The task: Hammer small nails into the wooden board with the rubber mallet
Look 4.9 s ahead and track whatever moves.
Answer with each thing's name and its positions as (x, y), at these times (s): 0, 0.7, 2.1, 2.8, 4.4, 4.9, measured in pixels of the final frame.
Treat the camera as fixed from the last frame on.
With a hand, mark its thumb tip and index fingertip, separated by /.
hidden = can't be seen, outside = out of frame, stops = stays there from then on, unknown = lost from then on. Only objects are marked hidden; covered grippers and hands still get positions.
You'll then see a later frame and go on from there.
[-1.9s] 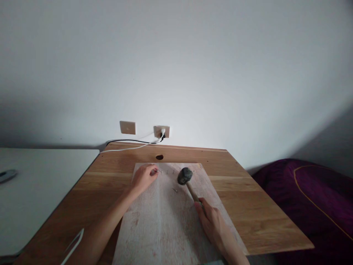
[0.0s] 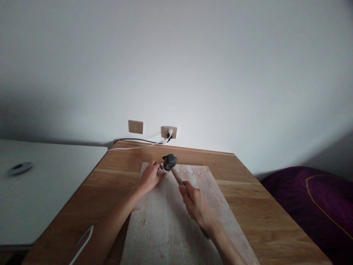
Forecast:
black rubber mallet with wooden handle: (178, 178) (174, 181) (184, 183) (202, 197) (204, 200) (204, 200)
small metal nail: (182, 192) (182, 192) (182, 192) (182, 192) (157, 171) (158, 172)
left hand: (164, 173)/(163, 170) (165, 175)/(164, 167) (163, 174)/(164, 169) (176, 192)/(184, 192) (157, 171)/(159, 173) (157, 172)/(159, 173)
right hand: (181, 186)/(179, 192) (178, 186)/(175, 192) (186, 189)/(183, 194) (206, 206)/(202, 208) unknown

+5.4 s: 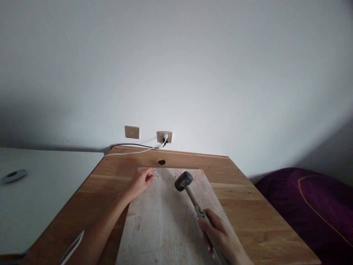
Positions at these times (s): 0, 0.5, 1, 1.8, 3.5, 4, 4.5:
black rubber mallet with wooden handle: (194, 199) (174, 183) (174, 187) (172, 184) (177, 186) (202, 210) (260, 205)
left hand: (152, 177)/(156, 172) (151, 179)/(156, 170) (152, 178)/(156, 171) (154, 178)/(157, 172) (158, 185)/(153, 161) (156, 176)/(154, 164) (151, 170)/(150, 165)
right hand: (196, 218)/(197, 225) (173, 199)/(174, 195) (174, 205)/(175, 200) (172, 200)/(173, 195) (177, 203)/(180, 194) (189, 216)/(182, 212) (194, 251)/(189, 232)

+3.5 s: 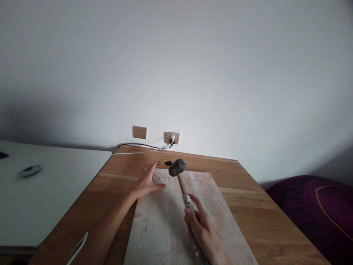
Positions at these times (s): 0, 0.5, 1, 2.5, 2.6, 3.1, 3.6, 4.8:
black rubber mallet with wooden handle: (184, 188) (210, 214) (273, 213) stops
left hand: (165, 187)/(160, 162) (162, 177)/(160, 164) (157, 170)/(156, 166) (160, 177)/(161, 170) (161, 177)/(161, 171) (154, 163)/(162, 166) (152, 161)/(169, 170) (153, 161)/(169, 167)
right hand: (186, 206)/(187, 196) (198, 221)/(189, 216) (202, 258)/(197, 237) (284, 252)/(276, 230) (274, 235)/(266, 225) (156, 187)/(156, 191) (158, 186)/(157, 186) (170, 182)/(174, 164)

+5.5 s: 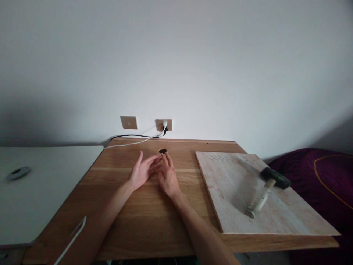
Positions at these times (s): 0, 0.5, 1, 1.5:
left hand: (143, 151)/(160, 155) (147, 152)/(159, 156) (148, 155)/(153, 156) (147, 153)/(153, 157)
right hand: (162, 172)/(161, 153) (161, 172)/(160, 154) (158, 171)/(155, 157) (158, 172)/(155, 161)

